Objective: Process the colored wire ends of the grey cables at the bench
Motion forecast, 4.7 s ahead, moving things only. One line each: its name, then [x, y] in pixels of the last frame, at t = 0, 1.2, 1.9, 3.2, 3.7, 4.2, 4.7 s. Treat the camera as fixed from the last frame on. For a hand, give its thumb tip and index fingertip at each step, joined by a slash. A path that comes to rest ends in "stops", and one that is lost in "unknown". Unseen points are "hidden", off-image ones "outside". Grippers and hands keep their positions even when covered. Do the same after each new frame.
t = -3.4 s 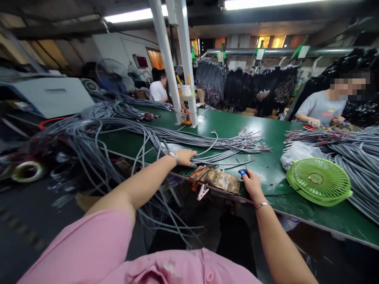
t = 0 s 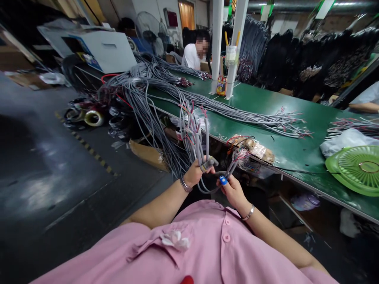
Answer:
bundle of grey cables with colored wire ends: [197, 150] [188, 154] [202, 153] [200, 151] [194, 151] [197, 151] [209, 150]
left hand: [211, 164]/[216, 165] [203, 172]/[206, 172] [228, 172]/[229, 173] [217, 178]/[214, 173] [206, 179]/[207, 181] [208, 184]/[210, 183] [223, 179]/[221, 179]
right hand: [222, 177]/[219, 179] [222, 192]/[220, 195] [216, 181]/[217, 186] [227, 178]/[226, 183] [229, 184]/[223, 175] [228, 181]/[221, 180] [247, 182]/[235, 186]

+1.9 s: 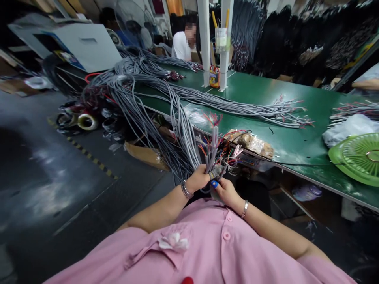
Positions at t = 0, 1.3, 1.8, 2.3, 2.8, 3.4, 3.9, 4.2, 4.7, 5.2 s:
bundle of grey cables with colored wire ends: [194, 154] [191, 152] [183, 154] [188, 153] [201, 151] [200, 147] [201, 142] [199, 144] [198, 148] [191, 145]
left hand: [223, 173]/[224, 173] [211, 180]/[209, 175] [199, 182]/[201, 183] [201, 189]/[204, 186] [218, 182]/[217, 180] [216, 175]/[217, 176] [226, 161]/[226, 161] [225, 165]/[224, 162] [226, 173]/[224, 170] [209, 161]/[212, 159]
right hand: [212, 182]/[213, 187] [222, 181]/[221, 185] [224, 187]/[215, 178] [223, 183]/[216, 182] [243, 184]/[232, 187] [244, 163]/[246, 166] [242, 154]/[237, 163] [248, 160]/[239, 168] [228, 167]/[229, 168] [232, 179]/[234, 183]

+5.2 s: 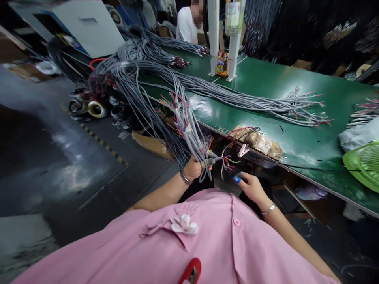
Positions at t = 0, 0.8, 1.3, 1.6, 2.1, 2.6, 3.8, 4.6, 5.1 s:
bundle of grey cables with colored wire ends: [195, 144] [203, 139] [205, 138] [205, 138] [206, 138] [205, 141] [201, 139] [196, 145] [196, 148]
left hand: [213, 162]/[216, 158] [229, 157]/[231, 155] [233, 159]/[233, 157] [234, 160]/[232, 159] [231, 162]/[232, 160] [221, 172]/[222, 171] [232, 157]/[231, 157] [214, 171]/[216, 169] [220, 168]/[218, 166]
right hand: [235, 179]/[237, 183] [249, 149]/[244, 155] [249, 144]/[244, 153] [250, 144]/[246, 155] [254, 148]/[244, 157] [253, 154]/[246, 161] [248, 145]/[242, 153] [241, 167]/[237, 168] [226, 173]/[225, 163]

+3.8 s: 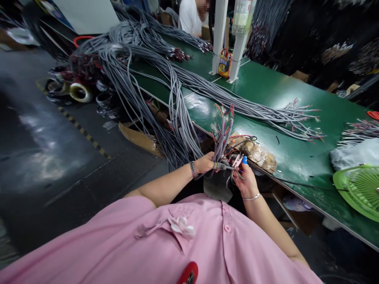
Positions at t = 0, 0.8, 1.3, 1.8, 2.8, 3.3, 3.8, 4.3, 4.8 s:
bundle of grey cables with colored wire ends: [194, 145] [188, 151] [187, 156] [189, 148] [187, 148] [187, 151] [195, 146] stops
left hand: [226, 169]/[225, 167] [204, 183]/[207, 179] [212, 180]/[210, 176] [204, 172]/[202, 169] [204, 176]/[205, 174] [199, 194]/[203, 189] [222, 182]/[221, 174] [226, 172]/[225, 166] [228, 172]/[228, 166]
right hand: [244, 156]/[237, 163] [234, 179]/[229, 179] [218, 188]/[218, 175] [226, 177]/[225, 180] [214, 173]/[213, 168] [222, 184]/[224, 188] [249, 170]/[240, 175] [244, 161]/[237, 167] [245, 158]/[241, 165]

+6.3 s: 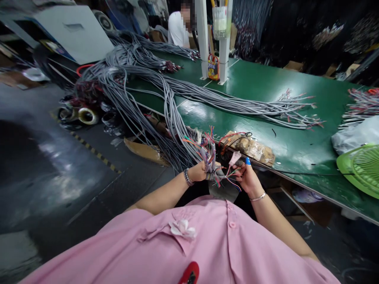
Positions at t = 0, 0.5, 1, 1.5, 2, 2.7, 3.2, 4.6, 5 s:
bundle of grey cables with colored wire ends: [194, 150] [189, 159] [187, 159] [182, 152] [182, 158] [184, 159] [183, 157] [174, 154] [186, 156]
left hand: [220, 179]/[219, 177] [215, 190]/[214, 185] [216, 187]/[217, 180] [208, 171]/[211, 164] [219, 186]/[222, 165] [218, 180]/[211, 175] [214, 173]/[213, 172] [187, 178]/[193, 179] [202, 190]/[206, 190]
right hand: [246, 159]/[239, 166] [241, 177]/[229, 181] [229, 179]/[230, 182] [238, 182]/[241, 183] [217, 178]/[216, 175] [229, 174]/[228, 171] [218, 195]/[210, 191] [201, 180]/[204, 172] [237, 176]/[238, 175]

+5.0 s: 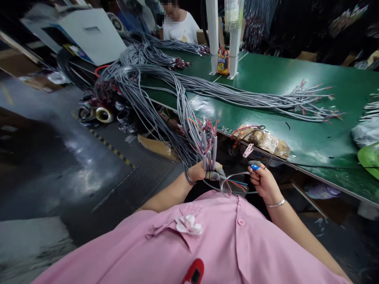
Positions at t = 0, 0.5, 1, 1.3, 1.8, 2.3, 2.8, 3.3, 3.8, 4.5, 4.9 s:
bundle of grey cables with colored wire ends: [202, 148] [209, 142] [210, 145] [211, 146] [207, 152] [207, 153] [201, 151] [191, 142] [193, 142] [190, 144] [193, 148]
left hand: [220, 178]/[223, 179] [238, 163]/[238, 161] [240, 166]/[240, 163] [240, 168]/[239, 166] [232, 180]/[232, 179] [232, 183]/[231, 179] [226, 175]/[222, 166] [206, 165]/[209, 155] [211, 169]/[212, 164] [209, 172]/[211, 168] [211, 180]/[216, 174]
right hand: [252, 167]/[252, 167] [249, 154]/[247, 159] [255, 145]/[248, 151] [257, 145]/[248, 152] [257, 155]/[248, 159] [249, 173]/[249, 177] [243, 181]/[246, 191] [237, 166]/[234, 158] [223, 169]/[221, 162] [222, 176]/[213, 171] [225, 177]/[225, 181]

